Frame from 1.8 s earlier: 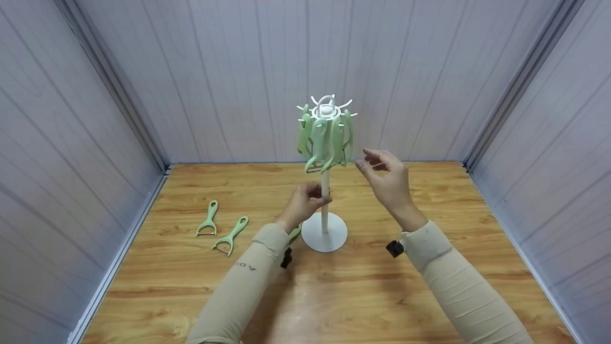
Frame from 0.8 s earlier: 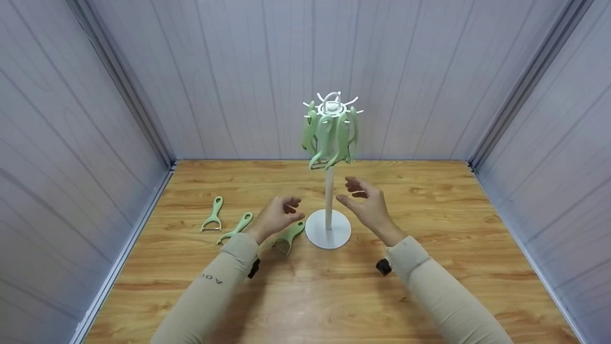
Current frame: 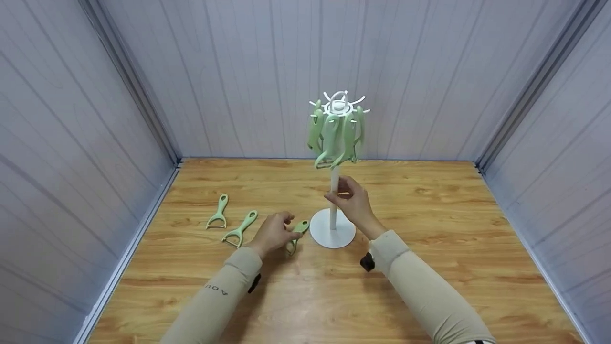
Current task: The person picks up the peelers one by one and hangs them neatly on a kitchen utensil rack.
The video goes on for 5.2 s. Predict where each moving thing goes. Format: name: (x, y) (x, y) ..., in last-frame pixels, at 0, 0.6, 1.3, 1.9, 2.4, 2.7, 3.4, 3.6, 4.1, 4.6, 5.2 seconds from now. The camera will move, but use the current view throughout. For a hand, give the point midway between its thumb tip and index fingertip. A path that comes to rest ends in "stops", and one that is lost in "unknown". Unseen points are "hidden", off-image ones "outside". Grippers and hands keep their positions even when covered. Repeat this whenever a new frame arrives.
light green Y-shaped peeler: (298, 232) (296, 232) (298, 231) (296, 217) (294, 189) (292, 173) (292, 146) (293, 137) (296, 119) (305, 104) (316, 105)
left hand: (296, 223) (298, 227) (292, 235) (292, 217) (291, 192) (288, 175) (289, 150) (291, 141) (296, 122) (303, 107) (310, 107)

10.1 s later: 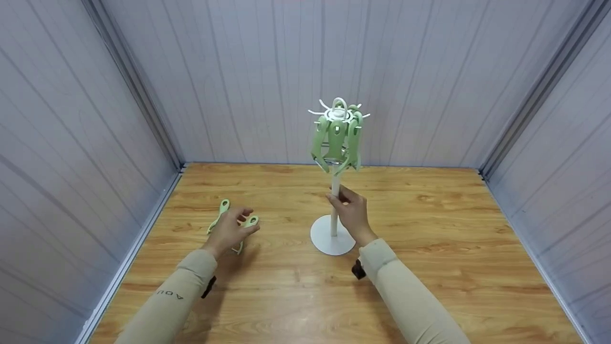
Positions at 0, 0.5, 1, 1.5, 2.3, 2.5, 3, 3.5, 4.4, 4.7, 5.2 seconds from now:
light green Y-shaped peeler: (246, 228) (246, 228) (246, 228) (246, 229) (249, 229) (249, 225) (251, 213) (260, 202) (264, 189) (270, 180) (279, 167)
left hand: (253, 216) (246, 220) (244, 224) (245, 233) (243, 234) (245, 229) (249, 210) (259, 201) (268, 187) (274, 178) (279, 165)

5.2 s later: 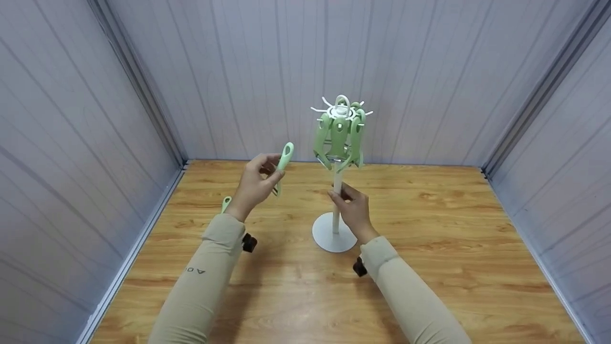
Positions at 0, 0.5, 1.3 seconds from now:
light green Y-shaped peeler: (283, 163) (287, 150) (296, 132)
left hand: (281, 163) (286, 150) (293, 132)

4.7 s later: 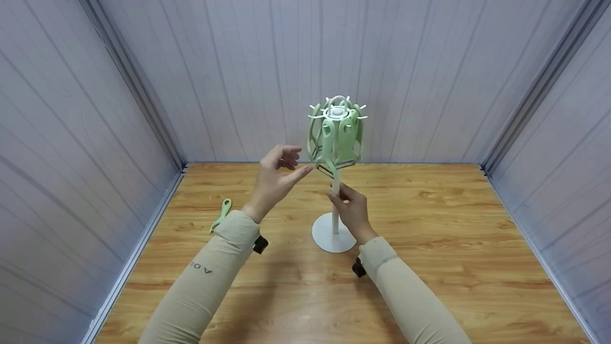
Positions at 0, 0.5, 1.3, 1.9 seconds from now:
left hand: (303, 158) (284, 164) (255, 176) (240, 183)

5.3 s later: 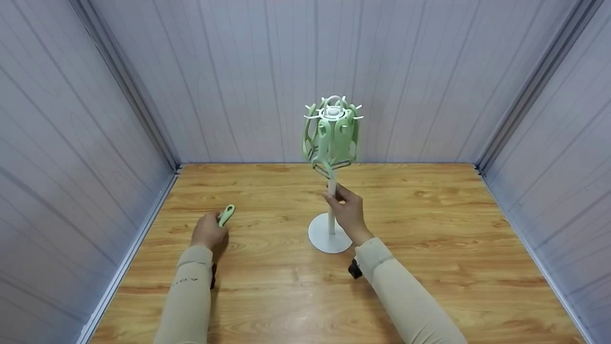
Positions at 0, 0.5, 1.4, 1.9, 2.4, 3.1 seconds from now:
light green Y-shaped peeler: (223, 219) (228, 221) (248, 198) (251, 191) (253, 186) (264, 168)
left hand: (220, 220) (225, 224) (245, 200) (248, 194) (251, 188) (261, 171)

